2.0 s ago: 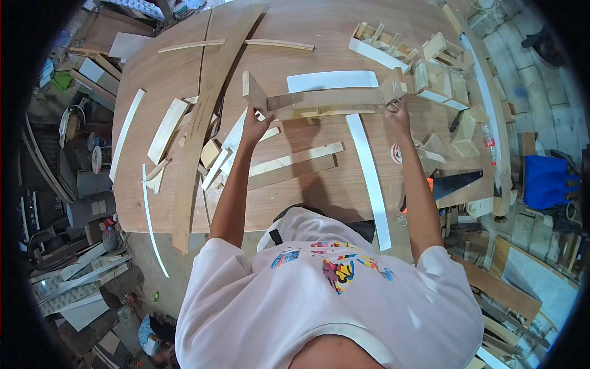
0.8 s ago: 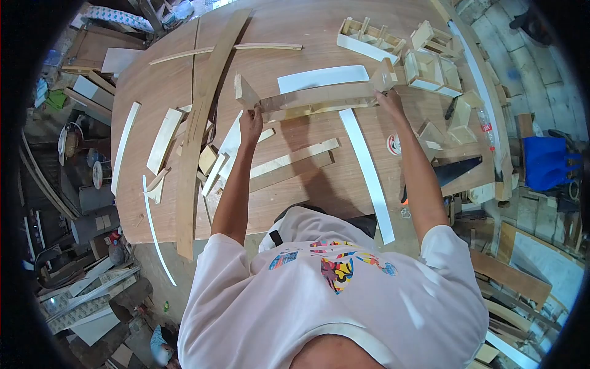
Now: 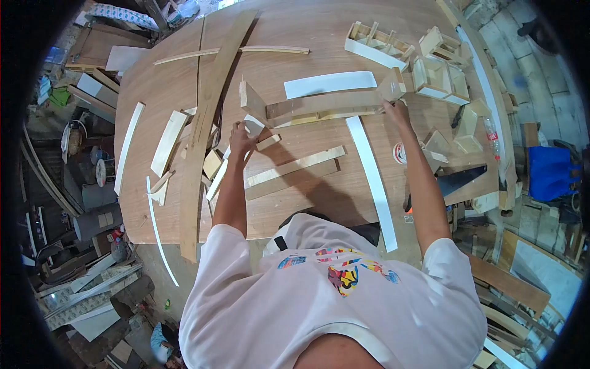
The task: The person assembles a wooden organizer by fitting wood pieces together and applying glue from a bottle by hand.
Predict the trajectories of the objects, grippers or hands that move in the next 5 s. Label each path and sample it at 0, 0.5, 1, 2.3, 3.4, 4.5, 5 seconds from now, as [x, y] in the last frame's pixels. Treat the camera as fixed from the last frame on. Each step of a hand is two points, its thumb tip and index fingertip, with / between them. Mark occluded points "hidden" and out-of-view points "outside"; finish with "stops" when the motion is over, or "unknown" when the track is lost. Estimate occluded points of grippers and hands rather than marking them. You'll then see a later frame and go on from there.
wooden corner brace with pale tapered face: [252, 129] [252, 127] [252, 127] [239, 124] [230, 115] [234, 114] [236, 113]
left hand: [258, 137]/[245, 122] [261, 139]/[247, 121] [261, 139]/[246, 120] [252, 138]/[237, 114] [243, 132]/[239, 95] [248, 128]/[235, 91] [249, 131]/[231, 90]

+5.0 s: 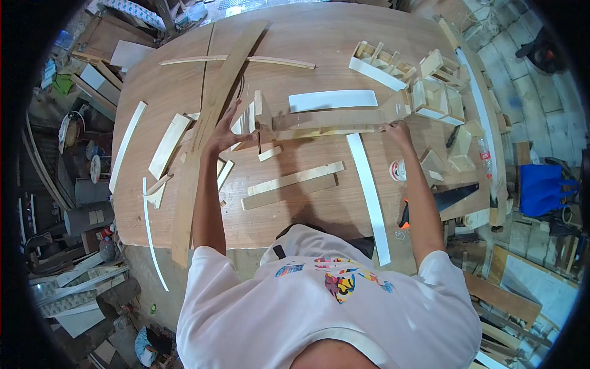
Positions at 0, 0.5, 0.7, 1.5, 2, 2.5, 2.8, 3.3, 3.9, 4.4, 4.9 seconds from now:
long U-shaped wooden organizer frame: [327, 121] [321, 122] [319, 123] [314, 119] [302, 91] [313, 90] [328, 88] [360, 109] [343, 116] stops
long wooden corner brace: [170, 145] [170, 145] [170, 145] [170, 145] [178, 132] [180, 123] [186, 63] [382, 6] [442, 97] [437, 108] [429, 107]
left hand: [256, 141]/[241, 99] [253, 143]/[243, 105] [254, 143]/[245, 104] [204, 126]/[202, 125] [188, 132]/[176, 112] [183, 122]/[173, 104] [196, 70]/[180, 48] [381, 18]/outside [442, 115]/[441, 77] [438, 126]/[438, 89] [429, 123]/[430, 86]
right hand: [382, 123]/[384, 121] [384, 123]/[386, 124] [383, 121]/[387, 124] [386, 123]/[388, 122] [389, 124]/[389, 125] [391, 130]/[392, 132] [387, 123]/[388, 121] [387, 123]/[388, 122] [384, 122]/[385, 121] [380, 118]/[384, 110] [381, 122]/[383, 120]

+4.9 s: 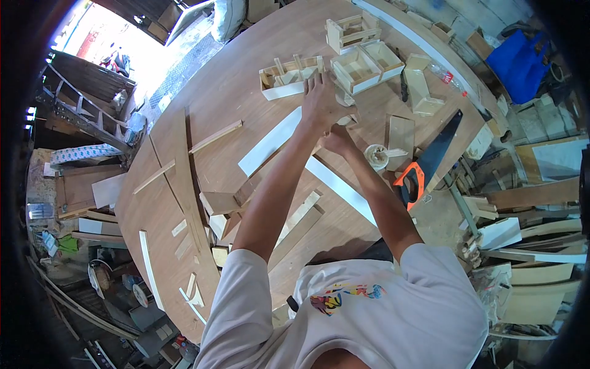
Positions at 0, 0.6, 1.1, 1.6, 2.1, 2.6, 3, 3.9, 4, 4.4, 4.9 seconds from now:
long U-shaped wooden organizer frame: [258, 182] [254, 184] [253, 185] [244, 209] [244, 209] [244, 209] [244, 209] [252, 202] [255, 198] [260, 190] [261, 188]
wooden corner brace with pale tapered face: [219, 226] [219, 226] [219, 226] [219, 226] [216, 217] [223, 207] [224, 204] [220, 208] stops
long wooden corner brace: [343, 94] [340, 107] [340, 107] [333, 104] stops
left hand: [353, 110]/[328, 73] [338, 119]/[313, 81] [338, 120]/[314, 82] [314, 121]/[284, 87] [213, 234]/[201, 223] [233, 228]/[205, 207] [234, 227]/[210, 199] [227, 227]/[208, 205] [227, 228]/[208, 205] [227, 226]/[206, 201] [226, 225]/[205, 199]
right hand: [320, 135]/[322, 129] [321, 136]/[324, 120] [320, 137]/[325, 128] [328, 149]/[332, 130] [331, 182]/[330, 177] [298, 191]/[294, 184] [232, 213]/[217, 193] [214, 219]/[196, 200] stops

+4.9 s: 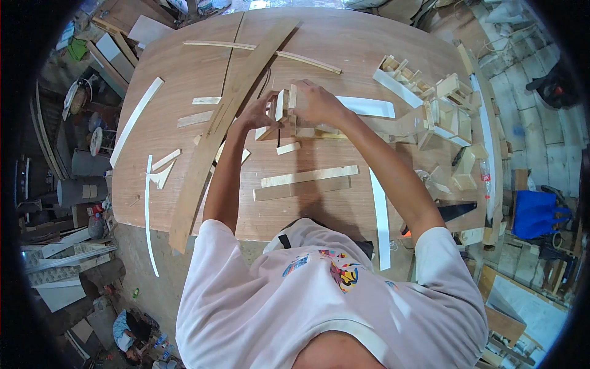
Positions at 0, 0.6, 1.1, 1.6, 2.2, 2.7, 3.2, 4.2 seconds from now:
long U-shaped wooden organizer frame: [376, 126] [377, 126] [377, 127] [378, 126] [380, 125] [380, 125] [380, 125] [347, 126]
small wooden block: [288, 149] [288, 149] [288, 149] [288, 149] [288, 149] [290, 147] [292, 139] [283, 135]
left hand: [281, 128]/[280, 93] [283, 128]/[281, 93] [284, 130]/[282, 94] [285, 132]/[282, 93] [284, 135]/[281, 92] [291, 152]/[283, 145] [300, 141]/[293, 130] [296, 134]/[296, 132]
right hand: [294, 111]/[294, 82] [296, 111]/[295, 81] [298, 113]/[295, 83] [301, 114]/[300, 84] [318, 125]/[317, 95] [303, 117]/[303, 79] [332, 152]/[331, 146] [355, 140]/[356, 119]

